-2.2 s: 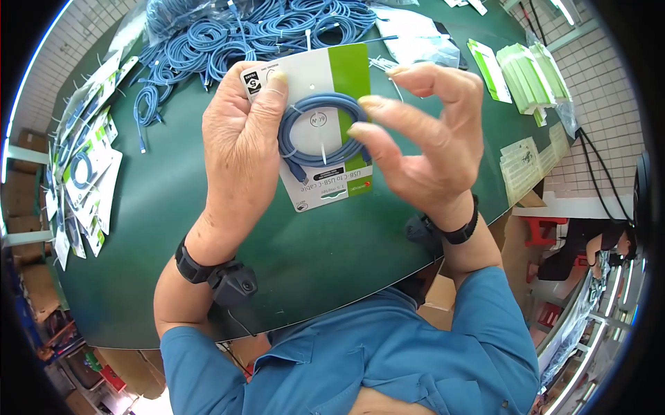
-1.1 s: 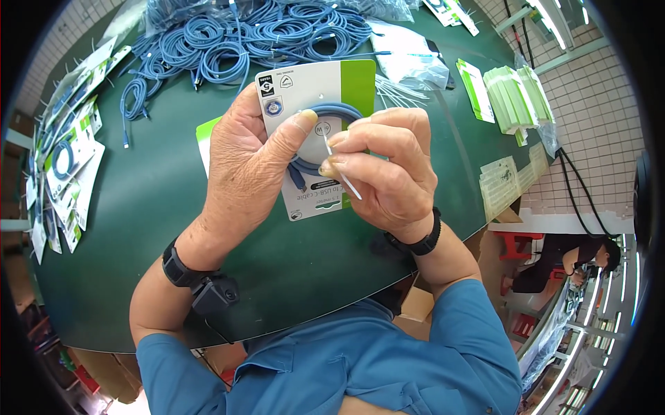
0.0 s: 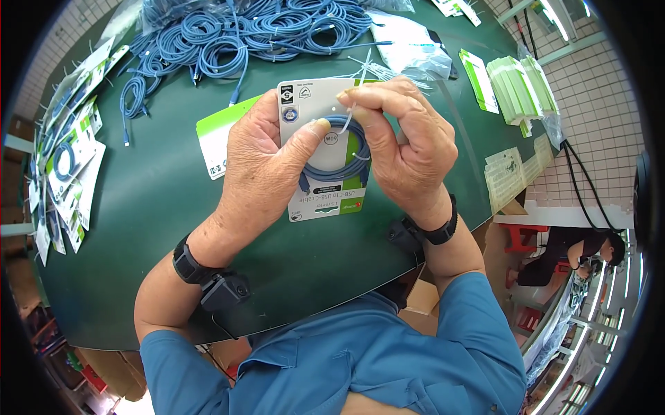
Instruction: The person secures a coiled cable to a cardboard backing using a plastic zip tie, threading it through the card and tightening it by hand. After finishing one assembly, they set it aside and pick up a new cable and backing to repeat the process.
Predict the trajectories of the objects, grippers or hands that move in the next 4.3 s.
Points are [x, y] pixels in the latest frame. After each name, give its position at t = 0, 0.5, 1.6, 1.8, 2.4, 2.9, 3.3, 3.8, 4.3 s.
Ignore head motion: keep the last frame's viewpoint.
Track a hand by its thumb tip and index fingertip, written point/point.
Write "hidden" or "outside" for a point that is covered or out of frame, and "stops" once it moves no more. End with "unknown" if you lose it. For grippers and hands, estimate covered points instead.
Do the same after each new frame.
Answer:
green and white backing card: [324, 148] [325, 148] [327, 148] [329, 148] [345, 153] [366, 166] [365, 173] [320, 168] [331, 129]
coiled blue cable: [332, 147] [331, 150] [326, 154] [329, 152] [348, 159] [368, 172] [366, 179] [323, 167] [333, 112]
white zip tie: [350, 116] [345, 118] [348, 143] [345, 144] [349, 143] [357, 159] [342, 151] [338, 115] [334, 79]
left hand: [324, 123]/[323, 96] [323, 125]/[324, 97] [329, 136]/[322, 113] [329, 134]/[322, 112] [334, 142]/[330, 106] [342, 156]/[338, 118] [343, 159]/[335, 120] [325, 122]/[308, 101] [313, 108]/[294, 64]
right hand: [348, 109]/[356, 97] [348, 142]/[344, 135] [343, 130]/[344, 120] [349, 133]/[346, 125] [402, 91]/[399, 74] [365, 120]/[353, 126] [340, 116]/[345, 111] [386, 93]/[384, 88] [358, 93]/[338, 93]

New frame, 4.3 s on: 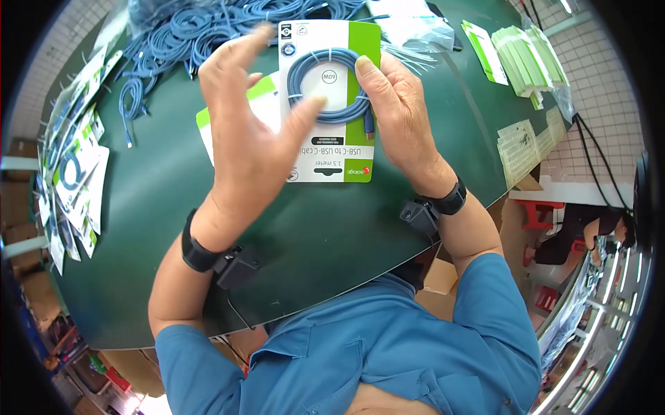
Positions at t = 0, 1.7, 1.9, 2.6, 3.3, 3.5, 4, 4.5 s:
green and white backing card: [328, 104] [330, 97] [314, 114] [40, 153] [67, 120] stops
coiled blue cable: [328, 86] [334, 85] [324, 100] [35, 146] [66, 112] stops
coiled blue cable: [214, 48] [214, 48] [214, 48] [214, 48] [221, 44] [214, 39] [272, 35] [312, 90]
left hand: [308, 85]/[284, 42] [314, 128]/[307, 85] [294, 134]/[300, 110] [44, 170]/[41, 173] [245, 53]/[224, 47] [236, 55]/[214, 52] [271, 71]/[279, 44] [297, 129]/[334, 97]
right hand: [356, 66]/[336, 69] [359, 73]/[350, 61] [367, 83]/[343, 62] [310, 121]/[296, 106] [314, 140]/[304, 132] [312, 143]/[302, 136] [331, 97]/[314, 93] [351, 81]/[316, 85]

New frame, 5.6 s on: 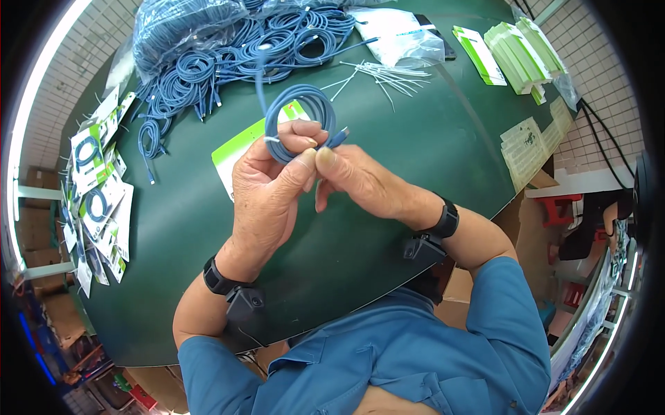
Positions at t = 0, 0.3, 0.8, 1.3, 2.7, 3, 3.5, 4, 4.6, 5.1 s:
coiled blue cable: [300, 123] [323, 134] [300, 156] [308, 176] [317, 198] [315, 204] [329, 140] [323, 139] [320, 145] [305, 167]
left hand: [302, 153]/[306, 137] [297, 139]/[298, 117] [291, 139]/[287, 124] [303, 154]/[306, 139] [320, 187]/[319, 169] [323, 196]/[319, 185] [314, 171]/[264, 84] [347, 179]/[352, 131] [324, 183]/[333, 172] [300, 212]/[322, 195]
right hand: [316, 148]/[281, 160] [338, 117]/[307, 128] [324, 133]/[303, 147] [312, 168]/[313, 171] [319, 191]/[346, 210] [319, 203]/[346, 216] [338, 136]/[350, 165] [333, 119]/[324, 111] [347, 162]/[327, 116] [337, 199]/[327, 184]

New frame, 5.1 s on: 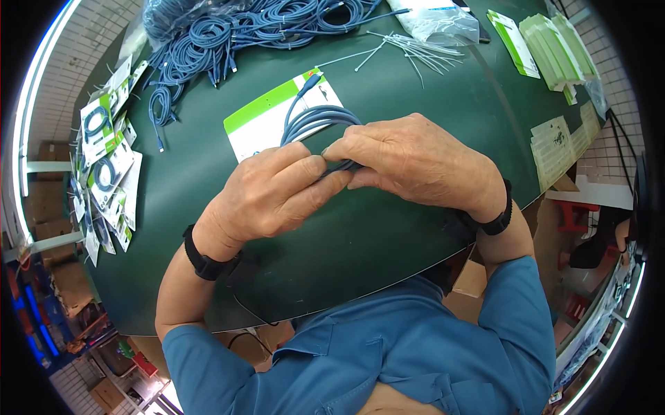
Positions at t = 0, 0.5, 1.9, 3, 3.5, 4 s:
coiled blue cable: [322, 137] [317, 130] [350, 71] [316, 103] [330, 82] [301, 141]
green and white backing card: [279, 118] [279, 118] [287, 117] [334, 162] [314, 154] [297, 172]
left hand: [315, 187]/[340, 171] [313, 176]/[334, 163] [288, 145]/[268, 95] [297, 184]/[311, 166] [316, 203]/[313, 171] [292, 189]/[312, 173]
right hand: [356, 175]/[346, 159] [349, 161]/[350, 157] [373, 105]/[370, 92] [338, 144]/[333, 130] [335, 123]/[335, 110] [329, 172]/[325, 164]

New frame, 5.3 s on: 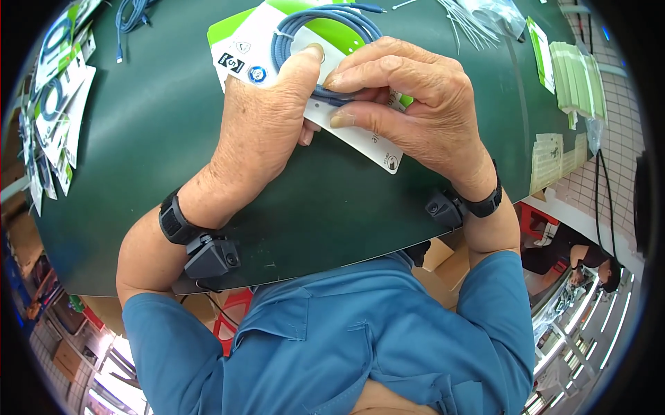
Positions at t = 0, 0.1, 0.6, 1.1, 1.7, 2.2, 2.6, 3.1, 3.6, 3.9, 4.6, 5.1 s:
coiled blue cable: [327, 54] [328, 54] [324, 58] [271, 16] [250, 4] [296, 75] [439, 226] [465, 247] [467, 250] [470, 250] [367, 97] outside
green and white backing card: [320, 83] [321, 84] [322, 73] [286, 26] [267, 11] [289, 57] [377, 185] [389, 220] [388, 226] [388, 228] [339, 55] outside
white zip tie: outside outside outside outside outside [420, 3] [445, 36] [459, 125] [442, 136] [407, 152] [333, 148] [374, 48]
left hand: [318, 50]/[321, 57] [319, 49]/[321, 59] [314, 58]/[318, 63] [263, 17]/[265, 12] [240, 8]/[244, 6] [265, 74]/[262, 59] [340, 173]/[376, 147] [347, 203]/[398, 193] [326, 208]/[384, 199] [332, 207]/[383, 195] [361, 101]/[362, 68] outside
right hand: [340, 117]/[334, 88] [338, 113]/[335, 85] [333, 111]/[332, 86] [420, 3]/outside outside [420, 3]/outside [439, 37]/[438, 31] [476, 157]/[457, 124] [449, 157]/[434, 116] [399, 170]/[403, 150] [511, 30]/[515, 18] [384, 52]/[384, 37]

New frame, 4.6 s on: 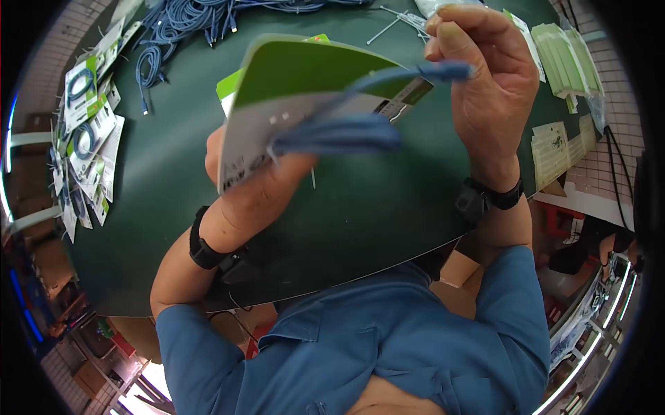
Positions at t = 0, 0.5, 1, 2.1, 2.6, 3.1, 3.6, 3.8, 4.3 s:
coiled blue cable: [335, 133] [322, 24] [317, 22] [319, 26] [317, 27] [339, 38] [351, 48] [349, 42] [348, 44]
green and white backing card: [306, 104] [331, 24] [317, 17] [319, 25] [318, 26] [336, 35] stops
white zip tie: [313, 176] [333, 92] [328, 115] [319, 136] [323, 140] [364, 33] [357, 47] [357, 84] [364, 101]
left hand: [331, 136]/[326, 111] [309, 21]/[301, 12] [311, 22]/[303, 12] [307, 26]/[286, 4] [304, 30]/[286, 7] [332, 41]/[322, 21] [340, 49]/[334, 30] [335, 48]/[327, 28] [337, 44]/[326, 25]
right hand: [435, 40]/[441, 24] [348, 91]/[335, 82] [339, 118]/[331, 119] [332, 109]/[334, 100] [330, 119]/[330, 106] [362, 51]/[366, 43] [367, 69]/[348, 50] [369, 98]/[347, 86] [374, 96]/[376, 87]

